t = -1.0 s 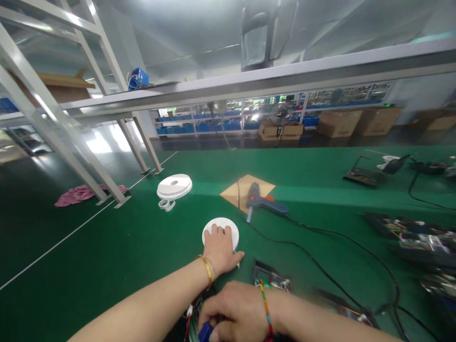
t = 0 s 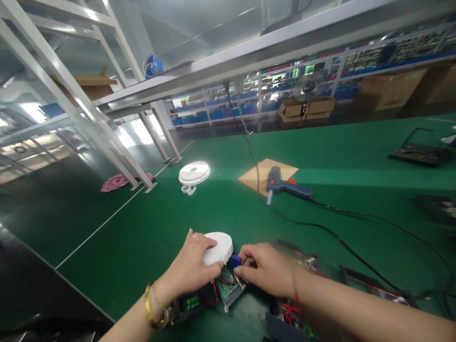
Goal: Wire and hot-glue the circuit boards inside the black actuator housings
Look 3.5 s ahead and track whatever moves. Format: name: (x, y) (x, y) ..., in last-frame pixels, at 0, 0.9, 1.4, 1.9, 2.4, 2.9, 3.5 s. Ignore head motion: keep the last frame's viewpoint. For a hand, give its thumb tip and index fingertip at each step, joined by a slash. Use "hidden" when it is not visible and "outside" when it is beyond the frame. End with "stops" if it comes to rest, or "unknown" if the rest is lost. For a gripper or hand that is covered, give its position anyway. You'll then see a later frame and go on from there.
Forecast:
white foam tape roll: (215, 249) (211, 248) (175, 226) (165, 255) stops
small blue battery pack: (236, 260) (235, 257) (238, 245) (233, 248) (231, 276) (231, 285) (231, 276)
black actuator housing with circuit board: (208, 293) (208, 293) (208, 293) (208, 293) (191, 267) (190, 266) (193, 270)
left hand: (215, 263)/(216, 245) (221, 262)/(221, 251) (186, 233)/(179, 226) (224, 302)/(217, 268) (225, 301)/(206, 268) (226, 301)/(217, 271) (228, 300)/(235, 287)
right hand: (237, 271)/(239, 272) (236, 264)/(237, 268) (231, 250)/(235, 258) (234, 255)/(233, 253) (239, 273)/(235, 276) (239, 283)/(235, 286) (235, 273)/(235, 280)

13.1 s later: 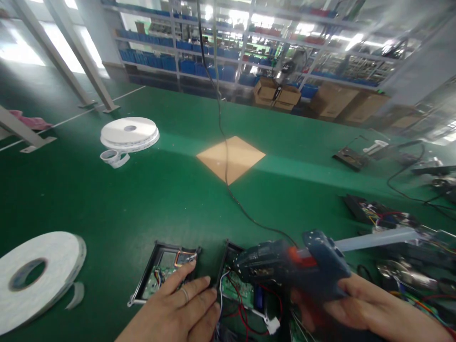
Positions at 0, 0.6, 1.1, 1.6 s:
left hand: (215, 327)/(226, 309) (213, 316)/(221, 307) (220, 327)/(225, 304) (210, 318)/(220, 308)

